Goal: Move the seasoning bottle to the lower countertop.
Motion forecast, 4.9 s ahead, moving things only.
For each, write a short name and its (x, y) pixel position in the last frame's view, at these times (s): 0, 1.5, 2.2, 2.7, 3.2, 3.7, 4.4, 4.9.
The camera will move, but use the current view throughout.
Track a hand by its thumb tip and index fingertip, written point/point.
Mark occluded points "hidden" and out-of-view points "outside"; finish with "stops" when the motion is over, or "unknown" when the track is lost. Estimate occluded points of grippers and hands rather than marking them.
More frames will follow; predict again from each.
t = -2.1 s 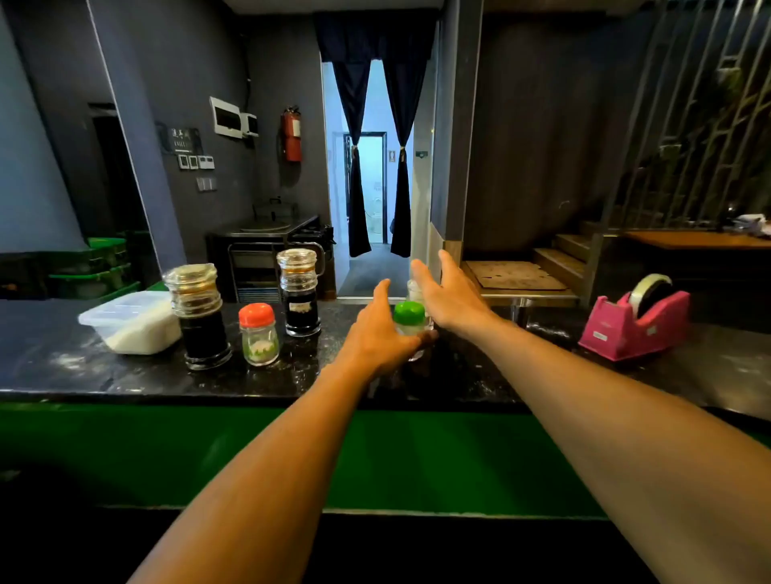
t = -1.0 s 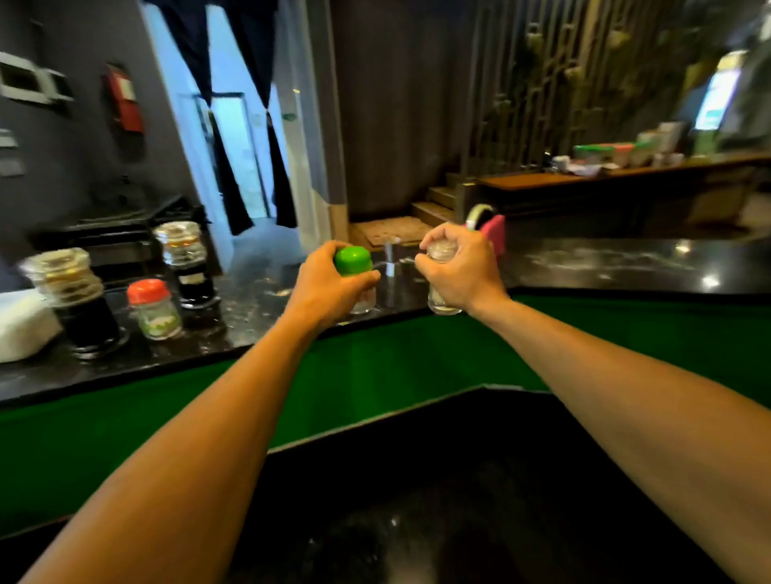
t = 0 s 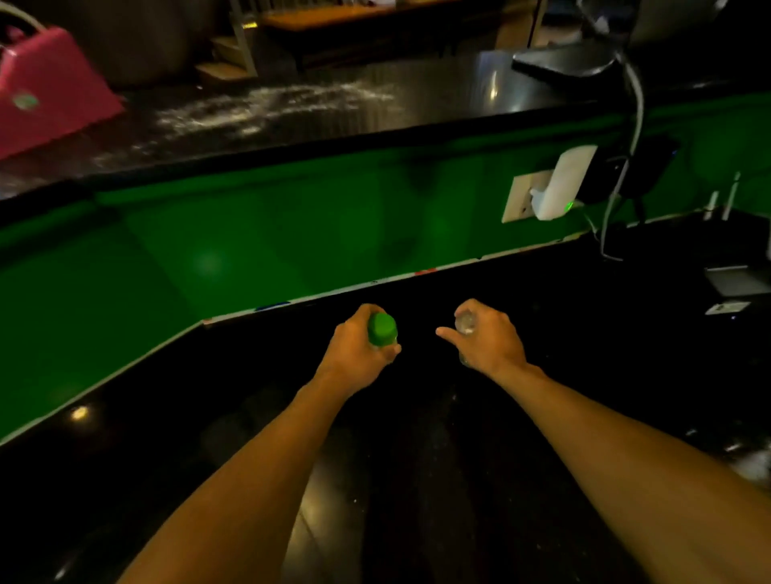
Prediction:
small seasoning jar with green lid: (383, 334) (416, 315) stops
clear glass seasoning shaker: (466, 331) hidden hidden hidden hidden hidden (466, 307) (466, 307)
small seasoning jar with red lid: hidden hidden hidden hidden hidden hidden (205, 247) (458, 327)
small metal jigger: outside outside outside outside outside outside (365, 200) (523, 318)
left hand: (399, 349)/(385, 315) (286, 276)/(268, 219) outside outside unknown
right hand: (437, 331)/(455, 320) (335, 255)/(332, 246) outside outside outside outside (352, 220)/(362, 175) (514, 329)/(519, 301)

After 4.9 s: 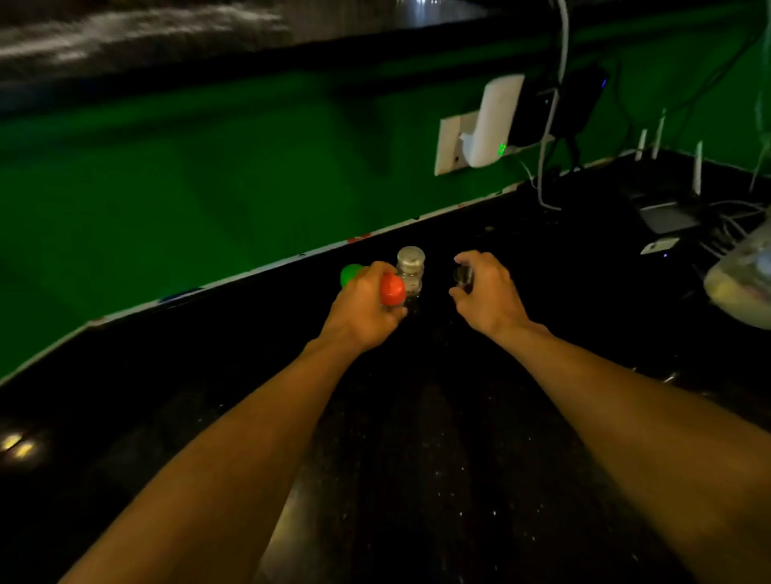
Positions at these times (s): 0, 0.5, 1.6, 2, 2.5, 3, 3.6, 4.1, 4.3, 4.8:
small metal jigger: (464, 277) (450, 263) hidden hidden hidden hidden (450, 268) stops
pink tape dispenser: outside outside outside outside outside outside (10, 78) (284, 293) (298, 312) (288, 324)
left hand: (403, 312)/(394, 277) (418, 303)/(400, 273) unknown
right hand: (454, 289)/(457, 259) (442, 273)/(445, 244) outside outside outside outside (189, 99)/(201, 11) (354, 235)/(356, 184) (350, 262)/(349, 218) (346, 273)/(341, 232)

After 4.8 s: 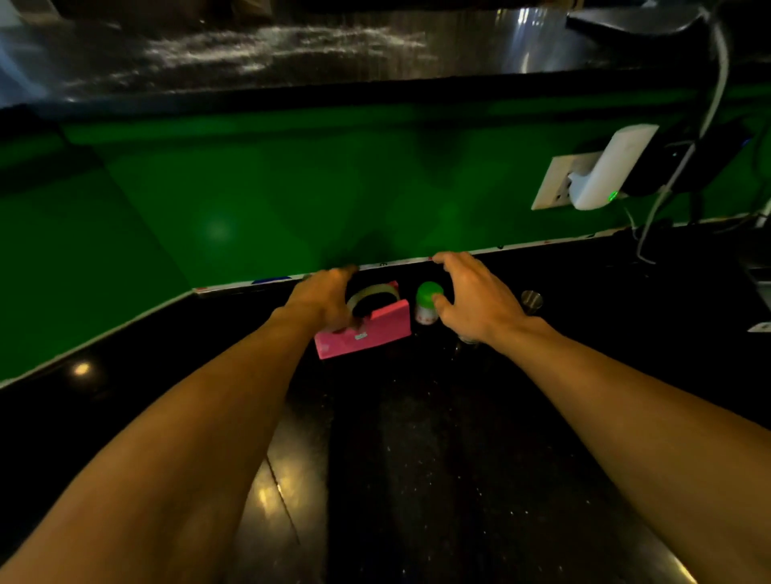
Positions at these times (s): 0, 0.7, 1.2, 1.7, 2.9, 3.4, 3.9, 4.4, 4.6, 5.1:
glass cruet of dark sauce: hidden hidden hidden hidden hidden (122, 325) (473, 316) (514, 333) (516, 333) (523, 351)
glass cruet of dark sauce with white label: outside outside outside outside hidden (367, 284) (588, 311) (603, 326) (609, 333) (609, 333)
left hand: (365, 331)/(356, 271) outside unknown
right hand: (433, 293)/(434, 253) outside unknown

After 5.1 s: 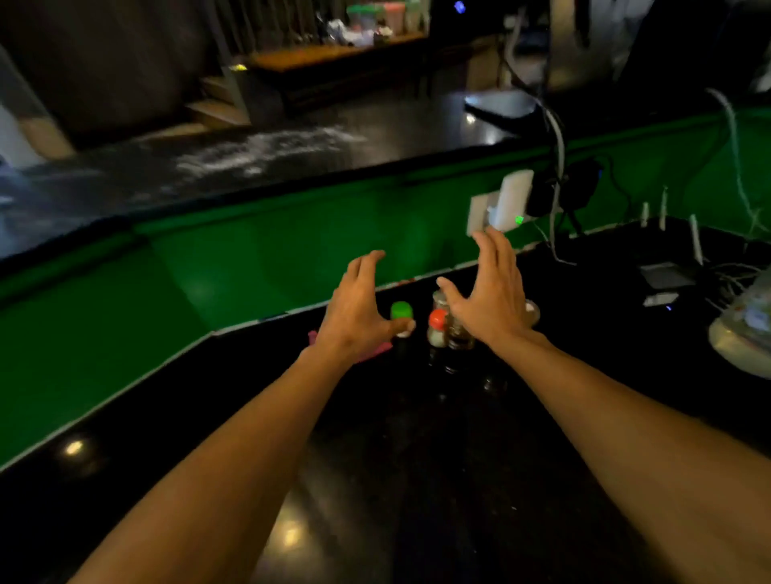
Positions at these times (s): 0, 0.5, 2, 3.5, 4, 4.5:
left hand: (405, 320)/(369, 250) outside unknown
right hand: (433, 277)/(468, 229) outside outside (432, 312)/(439, 276) (426, 313)/(431, 276) (222, 379)/(228, 317)

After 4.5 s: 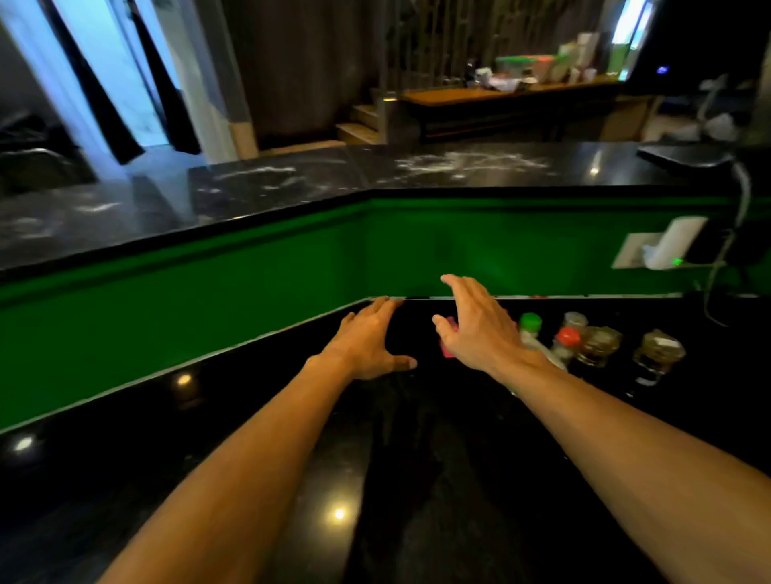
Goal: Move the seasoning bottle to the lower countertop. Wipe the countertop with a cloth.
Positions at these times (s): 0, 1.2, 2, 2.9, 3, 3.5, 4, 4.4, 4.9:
purple cleaning cloth: hidden hidden hidden outside (114, 356) (266, 254) (396, 211) (531, 187) (602, 145)

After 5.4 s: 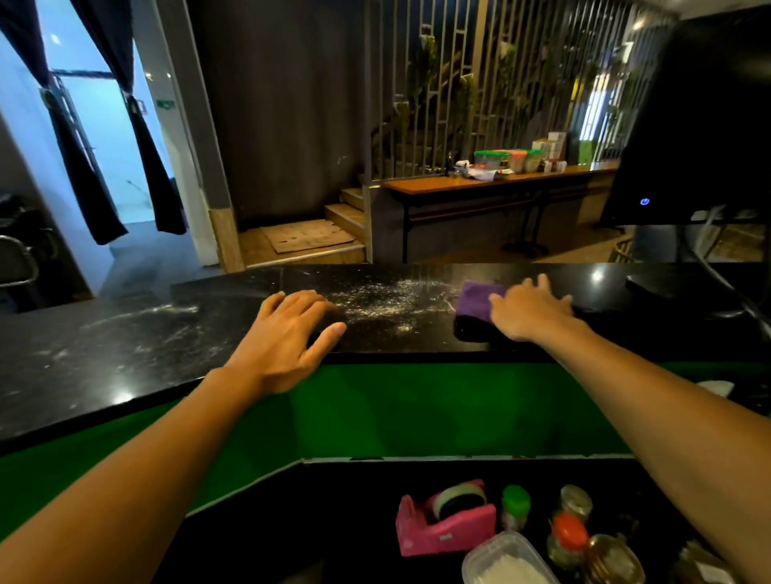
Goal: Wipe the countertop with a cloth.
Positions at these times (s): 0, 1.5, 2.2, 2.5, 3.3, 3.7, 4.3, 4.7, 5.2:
purple cleaning cloth: (484, 306) (313, 263) (286, 286) (445, 255) (376, 250) (313, 287) (182, 317) (254, 253) (32, 343)
left hand: (338, 322)/(337, 309) (236, 300)/(248, 282) (255, 317)/(263, 329) (259, 318)/(268, 326) (259, 316)/(271, 317) (251, 314)/(267, 317) outside/(51, 356) outside/(31, 363) outside
right hand: (497, 292)/(514, 291) (337, 269)/(321, 268) (301, 286)/(289, 284) (461, 268)/(450, 262) (388, 256)/(379, 257) (272, 287)/(301, 286) (134, 323)/(146, 310) (260, 260)/(263, 262) (36, 340)/(37, 341)

